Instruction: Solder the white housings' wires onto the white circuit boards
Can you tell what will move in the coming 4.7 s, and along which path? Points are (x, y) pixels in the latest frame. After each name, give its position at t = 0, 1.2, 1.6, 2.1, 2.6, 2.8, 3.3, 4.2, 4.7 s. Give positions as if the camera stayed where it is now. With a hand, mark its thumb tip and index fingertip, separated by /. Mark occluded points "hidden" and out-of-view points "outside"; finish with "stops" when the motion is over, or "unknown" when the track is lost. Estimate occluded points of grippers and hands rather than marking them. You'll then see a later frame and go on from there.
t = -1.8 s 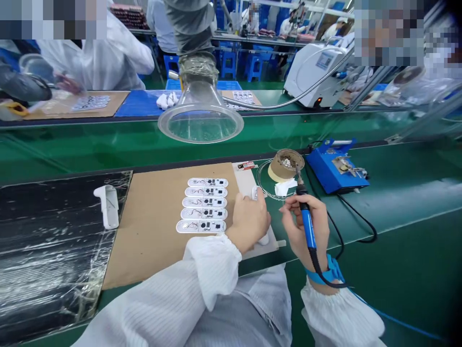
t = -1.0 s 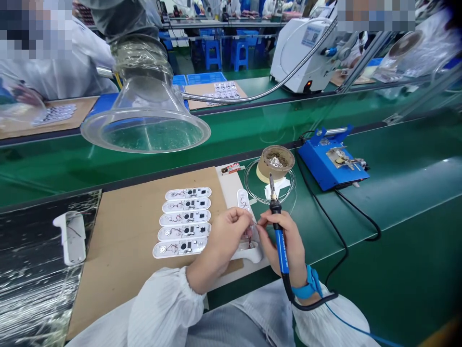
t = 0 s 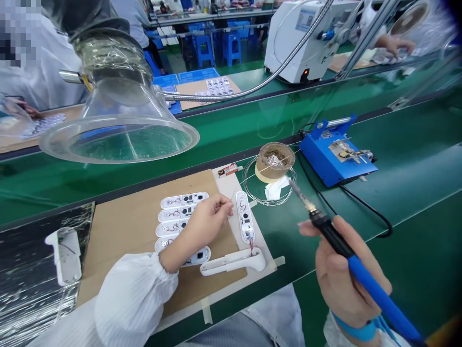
blue soldering iron: (352, 260) (292, 233) (292, 232) (292, 231) stops
left hand: (230, 204)/(232, 215) (234, 208)/(237, 216) (235, 208)/(238, 216) (235, 208)/(239, 216) (232, 207)/(235, 215) (233, 208)/(236, 216) (237, 210)/(240, 217) stops
right hand: (321, 251)/(329, 221) (277, 227)/(274, 224) (277, 226)/(274, 223) (277, 226)/(273, 223) (277, 225)/(273, 222) stops

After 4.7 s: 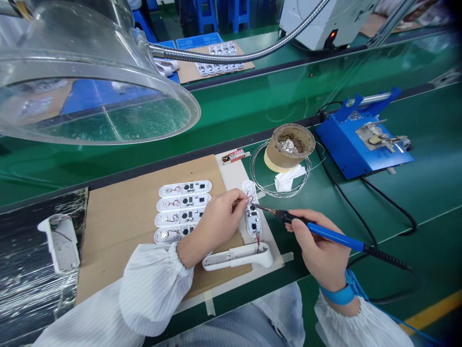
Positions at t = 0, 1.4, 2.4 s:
blue soldering iron: (310, 227) (312, 226) (340, 234)
right hand: (292, 219)/(288, 215) (294, 217)/(289, 216) (318, 223)/(315, 218)

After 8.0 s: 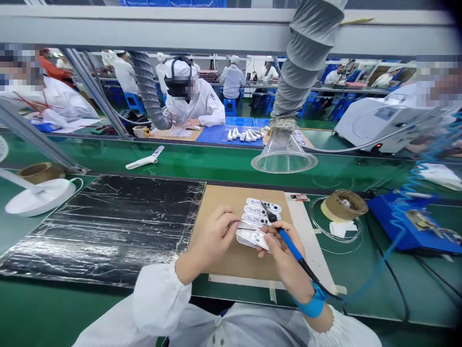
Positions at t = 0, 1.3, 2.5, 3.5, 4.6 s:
blue soldering iron: (284, 237) (311, 224) (289, 216) (328, 214) (314, 214)
white plastic housing with wires: (253, 237) (269, 222) (261, 197) (272, 202) (271, 201)
left hand: (235, 220)/(240, 223) (255, 222)/(253, 228) (254, 203)/(254, 209) (264, 209)/(265, 213) (265, 209)/(266, 213)
right hand: (265, 233)/(271, 226) (300, 218)/(299, 207) (283, 210)/(283, 202) (321, 209)/(313, 209) (307, 209)/(301, 211)

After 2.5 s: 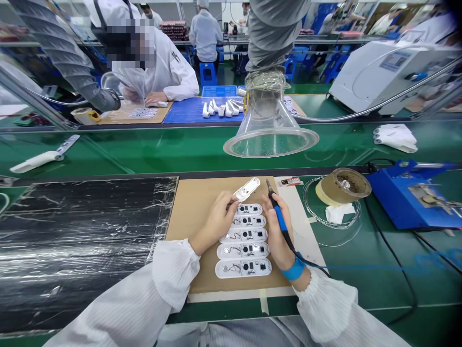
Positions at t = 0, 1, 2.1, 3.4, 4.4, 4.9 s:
blue soldering iron: (279, 214) (326, 209) (309, 208) stops
white plastic housing with wires: (244, 192) (258, 195) stops
left hand: (236, 201)/(237, 208) (250, 205)/(251, 210) stops
right hand: (271, 209)/(271, 195) (318, 203)/(308, 203) (300, 202)/(293, 205) stops

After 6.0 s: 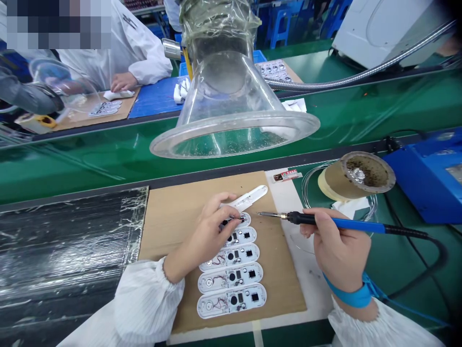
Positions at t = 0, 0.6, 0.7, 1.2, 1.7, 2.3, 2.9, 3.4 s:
blue soldering iron: (330, 223) (320, 226) (318, 225) (309, 225) stops
right hand: (316, 211)/(303, 214) (307, 216)/(297, 219) (304, 215)/(295, 220) (298, 216)/(288, 219) stops

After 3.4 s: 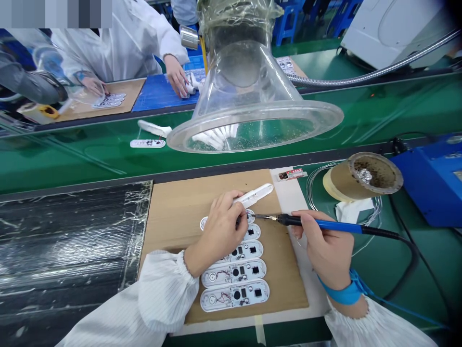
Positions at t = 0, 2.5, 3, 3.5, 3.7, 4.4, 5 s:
blue soldering iron: (315, 223) hidden hidden hidden (347, 225) (346, 223) (330, 225)
bunch of white plastic housings: (216, 135) (153, 139) (118, 187) (128, 215) (130, 215) (127, 220) (127, 220)
left hand: (241, 213)/(245, 219) (168, 150)/(162, 145) (120, 204)/(119, 207) (133, 242)/(130, 243) (128, 241)/(129, 228) (240, 216)/(244, 218) (243, 215)/(244, 223)

